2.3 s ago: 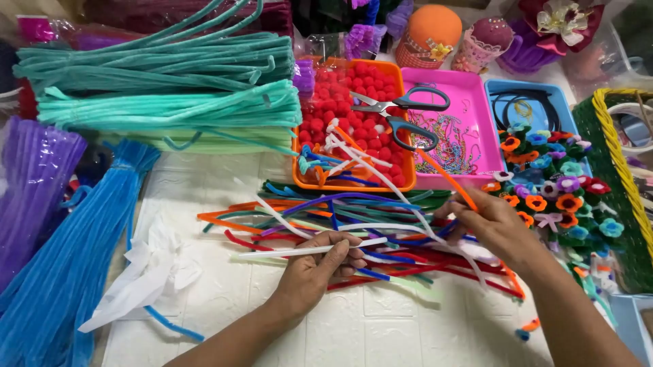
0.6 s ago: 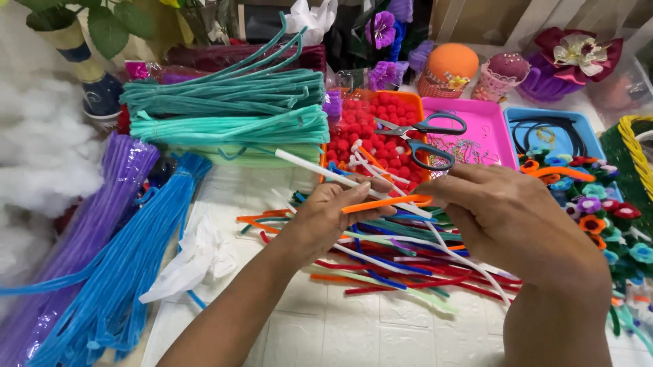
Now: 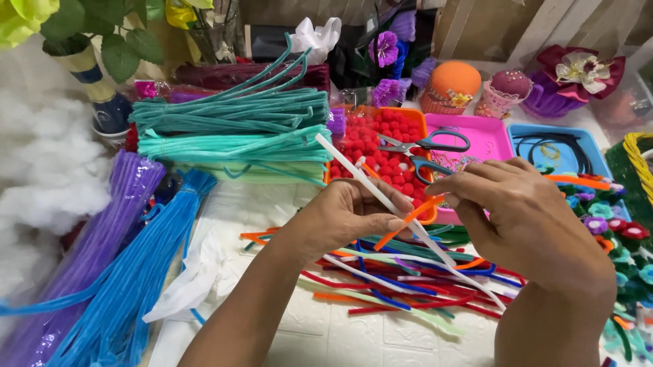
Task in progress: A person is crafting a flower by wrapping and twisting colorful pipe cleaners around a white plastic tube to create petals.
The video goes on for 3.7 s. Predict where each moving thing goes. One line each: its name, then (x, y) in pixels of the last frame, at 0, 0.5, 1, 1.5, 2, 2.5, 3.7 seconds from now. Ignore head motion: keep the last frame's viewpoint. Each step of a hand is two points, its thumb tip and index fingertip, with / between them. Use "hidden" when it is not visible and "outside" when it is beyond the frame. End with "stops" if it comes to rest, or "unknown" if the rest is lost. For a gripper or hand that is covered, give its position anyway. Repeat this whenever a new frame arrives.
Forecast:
white plastic tube: (386, 200) (383, 200) (370, 177) (377, 184) (342, 172) (388, 203) (373, 188)
orange pipe cleaner: (439, 200) (426, 204) (397, 181) (397, 186) (375, 183) (410, 207) (404, 201)
left hand: (403, 224)/(411, 212) (402, 232)/(411, 211) (394, 194)/(390, 173) (393, 194)/(394, 173) (369, 170)/(370, 159) (398, 217)/(404, 200) (385, 196)/(386, 182)
right hand: (457, 196)/(433, 192) (449, 191)/(443, 191) (391, 193)/(367, 168) (388, 185)/(381, 197) (381, 203)/(383, 208) (423, 194)/(427, 216) (406, 199)/(398, 214)

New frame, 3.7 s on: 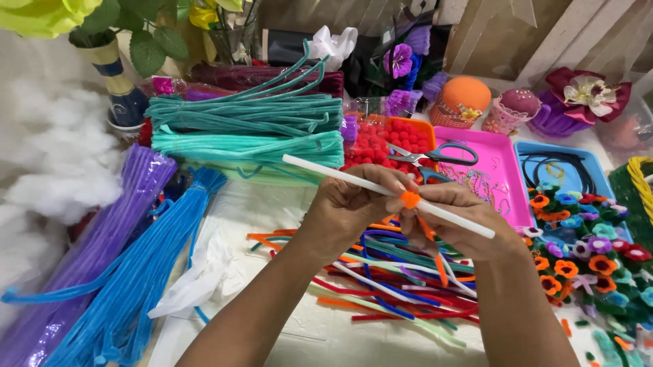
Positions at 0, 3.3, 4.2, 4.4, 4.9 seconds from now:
white plastic tube: (388, 194) (361, 169) (361, 176) (377, 193) (380, 231)
orange pipe cleaner: (416, 209) (390, 216) (402, 207) (422, 212) (405, 234)
left hand: (399, 203)/(401, 189) (389, 183)/(385, 165) (387, 183)/(392, 174) (404, 207)/(408, 200) (400, 245)/(395, 226)
right hand: (417, 207)/(409, 221) outside/(535, 265) (422, 243)/(439, 250) (467, 220)/(475, 222) (421, 229)/(405, 228)

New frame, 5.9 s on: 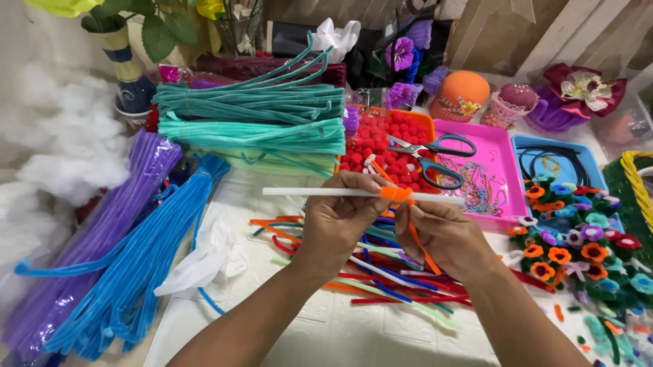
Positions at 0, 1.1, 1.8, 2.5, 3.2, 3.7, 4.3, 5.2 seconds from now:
white plastic tube: (363, 194) (380, 160) (393, 175) (393, 173) (381, 169) (389, 203) (372, 173) (416, 168)
orange pipe cleaner: (403, 202) (406, 169) (413, 181) (411, 179) (412, 167) (414, 224) (371, 198) (390, 189)
left hand: (385, 201)/(375, 191) (396, 169)/(387, 153) (393, 175)/(388, 154) (392, 174)/(382, 156) (398, 170)/(395, 156) (396, 186)/(420, 178) (378, 166)/(384, 149) (391, 180)/(397, 174)
right hand: (415, 214)/(402, 222) (413, 178)/(383, 178) (419, 186)/(405, 204) (412, 182)/(392, 188) (409, 177)/(397, 177) (411, 183)/(396, 169) (387, 194)/(379, 198) (437, 159)/(422, 151)

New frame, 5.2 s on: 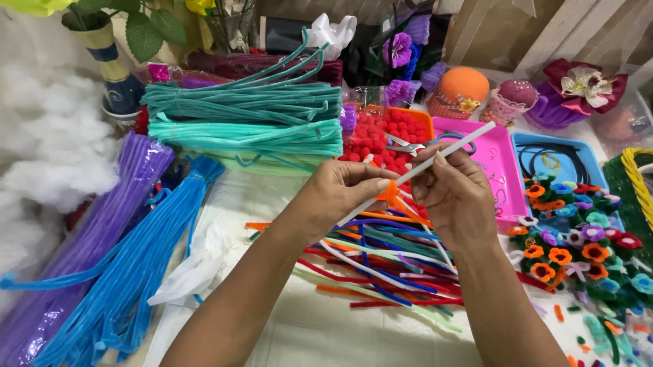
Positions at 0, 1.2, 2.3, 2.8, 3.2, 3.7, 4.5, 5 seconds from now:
white plastic tube: (416, 171) (449, 169) (414, 213) (399, 296) (406, 308) (421, 322) (416, 322) (452, 345)
orange pipe cleaner: (390, 193) hidden hidden (400, 272) (399, 278) (398, 285) (395, 284) (375, 275)
left hand: (391, 185)/(397, 177) (402, 205)/(403, 201) (405, 217)/(405, 213) (396, 298)/(397, 288) (395, 305)/(392, 300) (395, 306)/(391, 304) (397, 311)/(387, 312) (361, 306)/(371, 300)
right hand: (438, 162)/(422, 154) (457, 161)/(444, 165) (408, 221)/(414, 198) (425, 304)/(419, 304) (439, 312)/(429, 316) (438, 328)/(434, 326) (425, 333)/(438, 327) (462, 317)/(445, 334)

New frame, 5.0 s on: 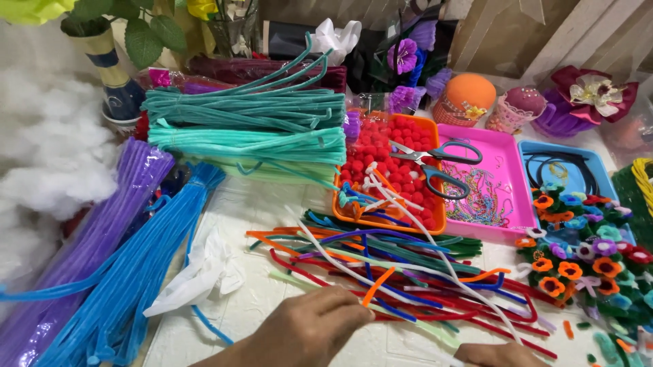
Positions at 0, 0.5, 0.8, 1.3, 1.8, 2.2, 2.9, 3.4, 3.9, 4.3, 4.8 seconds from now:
white plastic tube: (454, 360) (408, 212) (391, 195) (414, 213) (434, 225) stops
orange pipe cleaner: (374, 287) (374, 261) (407, 233) (435, 175) (451, 180) (424, 193) (418, 178) (418, 187) (424, 199) (427, 199) (422, 180)
left hand: (360, 320)/(370, 314) (352, 264)/(368, 252) (365, 236)/(377, 231) (398, 179)/(406, 157) (401, 187)/(417, 176) (410, 189)/(430, 186) (404, 181)/(417, 164) (398, 192)/(429, 177) (415, 201)/(434, 178) (421, 204)/(439, 167) (407, 184)/(422, 156)
right hand: (465, 331)/(447, 347) (418, 226)/(412, 210) (403, 191)/(396, 189) (413, 193)/(418, 194) (521, 172)/(487, 167) (485, 172)/(482, 168) (451, 187)/(444, 187) (446, 192)/(432, 186) (450, 203)/(441, 209) (446, 194)/(442, 162) (450, 183)/(463, 208)

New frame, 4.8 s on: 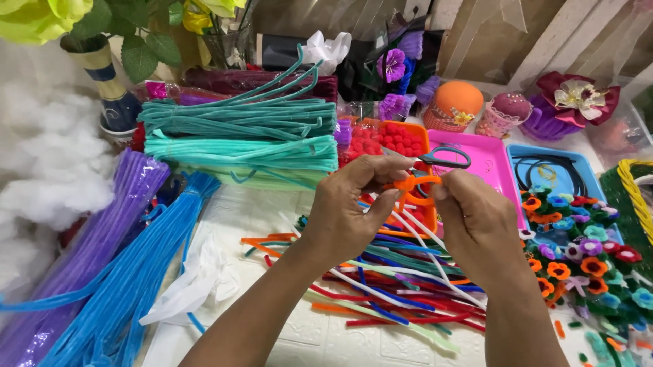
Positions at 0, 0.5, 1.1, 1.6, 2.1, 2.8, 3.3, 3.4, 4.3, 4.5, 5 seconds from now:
orange pipe cleaner: (411, 187) (400, 184) (410, 179) (372, 173) (345, 182) (383, 191) (393, 199) (392, 198) (402, 183) (404, 186) (415, 191)
left hand: (396, 190)/(410, 164) (401, 191)/(410, 174) (402, 193)/(404, 153) (375, 162)/(376, 143) (345, 158)/(344, 153) (379, 188)/(378, 179) (386, 201)/(388, 190) (387, 201)/(391, 191) (406, 189)/(408, 179) (401, 190)/(406, 179) (412, 200)/(422, 180)
right hand: (438, 188)/(452, 213) (434, 187)/(422, 189) (408, 204)/(396, 207) (371, 221)/(363, 235) (367, 238)/(384, 254) (374, 207)/(386, 190) (396, 204)/(394, 193) (400, 206)/(399, 201) (412, 186)/(396, 188) (428, 186)/(417, 190) (431, 193)/(423, 199)

